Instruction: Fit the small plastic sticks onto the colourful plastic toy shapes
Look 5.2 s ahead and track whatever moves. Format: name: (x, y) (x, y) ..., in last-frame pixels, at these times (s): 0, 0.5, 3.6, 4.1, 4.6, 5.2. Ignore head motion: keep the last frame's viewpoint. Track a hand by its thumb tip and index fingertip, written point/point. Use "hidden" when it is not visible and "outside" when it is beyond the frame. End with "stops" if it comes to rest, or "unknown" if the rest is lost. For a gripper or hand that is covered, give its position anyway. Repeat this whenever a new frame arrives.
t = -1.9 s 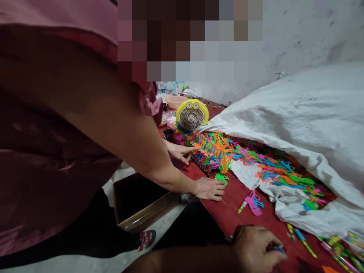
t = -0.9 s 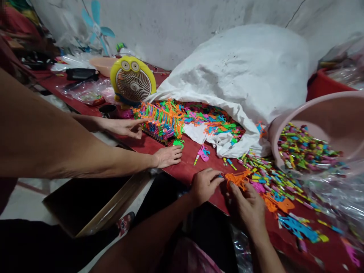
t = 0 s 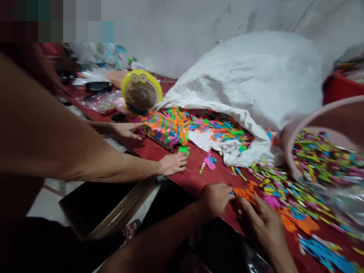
orange plastic toy shapes: (246, 193) (247, 192) (249, 196) (249, 203) (239, 188) (215, 161)
blue-tipped plastic stick: (232, 193) (232, 191) (234, 188) (228, 187) (222, 186) (217, 177)
left hand: (237, 197)/(232, 200) (232, 191)/(230, 190) (244, 191)/(239, 199) (245, 194)/(241, 194) (232, 185)/(229, 192) (225, 181)/(222, 179)
right hand: (244, 201)/(244, 202) (242, 201)/(241, 192) (248, 198)/(245, 200) (263, 203)/(249, 206) (242, 197)/(239, 192) (284, 203)/(278, 196)

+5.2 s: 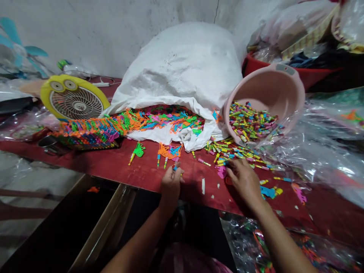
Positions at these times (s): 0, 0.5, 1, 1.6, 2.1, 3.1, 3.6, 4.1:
blue-tipped plastic stick: (176, 167) (190, 172) (190, 172) (191, 172) (187, 168) (187, 163) (180, 159) (174, 156)
yellow and blue plastic stick: hidden hidden (228, 159) (197, 167) (193, 168) hidden hidden hidden
left hand: (181, 168)/(182, 166) (195, 172)/(195, 172) (195, 172)/(196, 173) (201, 171)/(196, 172) (196, 169)/(193, 174) (192, 163)/(193, 163) (171, 156)/(171, 158) (177, 159)/(176, 157)
right hand: (229, 167)/(225, 162) (229, 164)/(229, 162) (227, 161)/(227, 161) (198, 168)/(198, 169) unknown

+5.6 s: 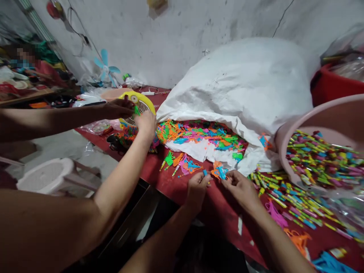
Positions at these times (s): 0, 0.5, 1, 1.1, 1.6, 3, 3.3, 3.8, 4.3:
blue-tipped plastic stick: hidden hidden hidden (215, 192) (222, 195) (224, 195) (224, 196) (224, 196) hidden
orange and blue toy shapes: (219, 172) (227, 184) (236, 197) (239, 197) (238, 201) stops
right hand: (222, 179)/(225, 179) (231, 201)/(226, 183) (233, 203)/(232, 197) (235, 202)/(235, 199) (235, 205)/(234, 202) (237, 205)/(236, 210) (237, 205)/(236, 211) (238, 207)/(235, 211) (236, 203)/(232, 207)

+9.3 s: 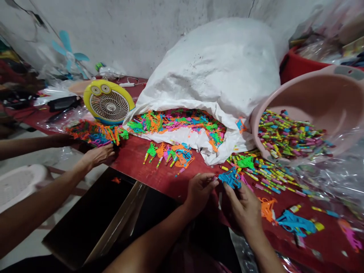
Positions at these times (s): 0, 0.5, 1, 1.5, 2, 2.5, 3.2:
blue plastic toy shape: (230, 179) (213, 172) (173, 141) stops
pink-tipped plastic stick: (215, 180) (202, 175) (167, 151) stops
yellow plastic stick: (225, 168) (225, 168) (225, 168) (200, 168) (200, 168) (210, 175) hidden
orange and green toy shapes: hidden hidden (215, 141) (214, 140) (215, 154) (216, 161) (219, 172)
left hand: (217, 182)/(217, 178) (201, 173)/(203, 175) (199, 171)/(201, 169) (203, 168)/(203, 176) (204, 168)/(205, 174) (216, 177)/(217, 179) (212, 180)/(211, 182)
right hand: (226, 186)/(224, 184) (219, 182)/(216, 178) (227, 172)/(226, 175) (215, 147)/(217, 149) (214, 160)/(222, 153) unknown

